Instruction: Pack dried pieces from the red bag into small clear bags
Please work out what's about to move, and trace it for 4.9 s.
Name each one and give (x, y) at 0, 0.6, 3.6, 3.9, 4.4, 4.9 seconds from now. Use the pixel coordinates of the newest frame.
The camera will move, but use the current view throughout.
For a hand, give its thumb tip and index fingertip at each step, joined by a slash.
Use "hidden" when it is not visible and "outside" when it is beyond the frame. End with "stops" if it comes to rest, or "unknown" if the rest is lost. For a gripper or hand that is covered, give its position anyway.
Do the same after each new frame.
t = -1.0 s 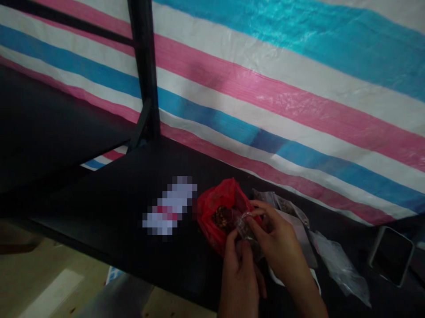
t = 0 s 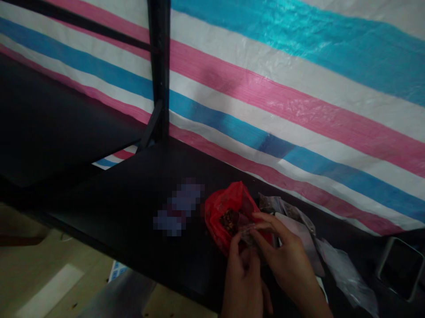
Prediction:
small clear zip bag: (248, 238) (249, 238) (328, 247) (344, 256) (301, 236) (288, 223)
right hand: (253, 227)/(249, 217) (254, 230)/(249, 218) (317, 227)/(313, 219) (313, 235)/(309, 224) (277, 219)/(278, 206) (261, 212)/(266, 200)

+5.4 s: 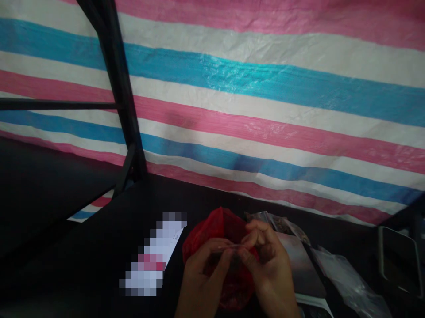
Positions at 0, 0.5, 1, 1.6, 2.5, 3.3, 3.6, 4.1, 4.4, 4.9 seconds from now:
small clear zip bag: (236, 261) (330, 226) (285, 225) (308, 227) stops
small clear zip bag: hidden hidden hidden (340, 271) (254, 283) (181, 264) (210, 261) (196, 241) (184, 243) (183, 243)
small clear scoop cup: hidden hidden hidden hidden hidden (228, 253) (236, 255) (237, 257) (238, 259) (239, 262)
red plastic bag of dried pieces: (220, 245) (220, 245) (220, 245) (220, 245) (220, 245) (220, 245) (226, 261) (235, 273) (229, 271) (229, 272)
left hand: (232, 245)/(233, 250) (207, 248)/(213, 232) (200, 251)/(214, 252) (211, 262)/(221, 264) (246, 290)/(250, 309) (190, 261)/(192, 248) (208, 257)/(207, 248) (204, 237)/(204, 244) (207, 239)/(204, 242) (209, 238)/(203, 235)
right hand: (235, 243)/(245, 228) (328, 214)/(336, 218) (292, 225)/(293, 223) (339, 260)/(338, 257) (255, 311)/outside (230, 259)/(223, 249) (249, 267)/(228, 254) unknown

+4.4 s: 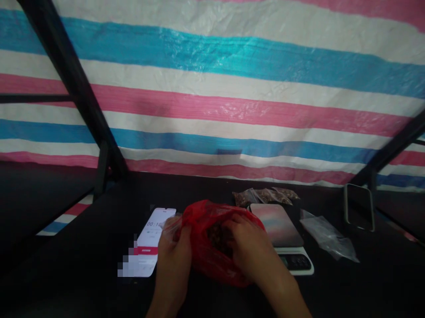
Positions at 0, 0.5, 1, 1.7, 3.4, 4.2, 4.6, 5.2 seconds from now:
small clear zip bag: (171, 226) (171, 226) (190, 238) (219, 246) (196, 289) (207, 256) (207, 260) (186, 255)
small clear scoop cup: (227, 233) (229, 234) (241, 227) (230, 238) (224, 246) (223, 236) (211, 249) (222, 234)
left hand: (194, 218)/(192, 222) (195, 217)/(191, 217) (204, 232)/(196, 227) (231, 251)/(220, 235) (213, 267)/(198, 268) (216, 247)/(207, 240) (213, 252)/(208, 240) (200, 239)/(184, 241)
right hand: (236, 241)/(220, 228) (228, 245)/(215, 231) (236, 236)/(226, 221) (232, 247)/(210, 232) (231, 260)/(210, 253) (225, 246)/(216, 233) (221, 256)/(195, 265) (234, 240)/(217, 231)

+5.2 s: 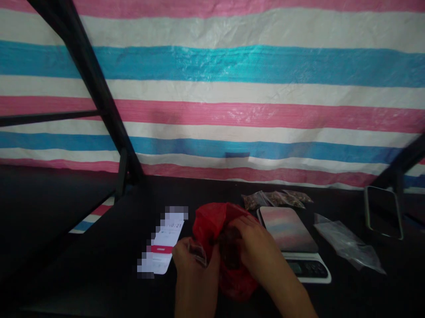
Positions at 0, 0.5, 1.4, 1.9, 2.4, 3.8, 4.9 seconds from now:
small clear zip bag: (198, 254) (187, 254) (191, 252) (206, 253) (190, 250) (199, 248) (199, 245)
small clear scoop cup: (232, 236) (232, 243) (227, 232) (208, 246) (229, 235) (223, 233) (222, 232)
left hand: (211, 240)/(196, 241) (209, 241)/(193, 241) (209, 238)/(200, 237) (216, 245)/(212, 235) (206, 235)/(193, 239) (212, 232)/(207, 232) (209, 234)/(204, 233)
right hand: (244, 242)/(227, 232) (239, 253)/(224, 240) (227, 244)/(219, 230) (222, 252)/(194, 248) (240, 237)/(223, 231) (225, 240)/(215, 229) (227, 239)/(219, 226)

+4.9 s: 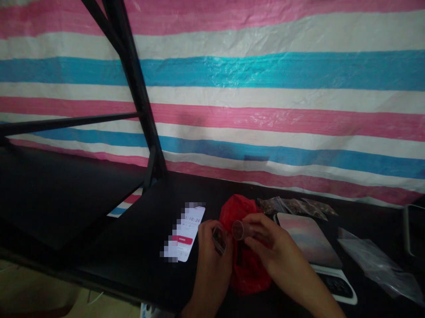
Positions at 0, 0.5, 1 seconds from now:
small clear zip bag: (219, 240) (214, 241) (274, 225)
left hand: (229, 231)/(224, 229) (222, 234)/(215, 228) unknown
right hand: (247, 238)/(239, 225) (253, 234)/(243, 233) (286, 219)/(278, 222)

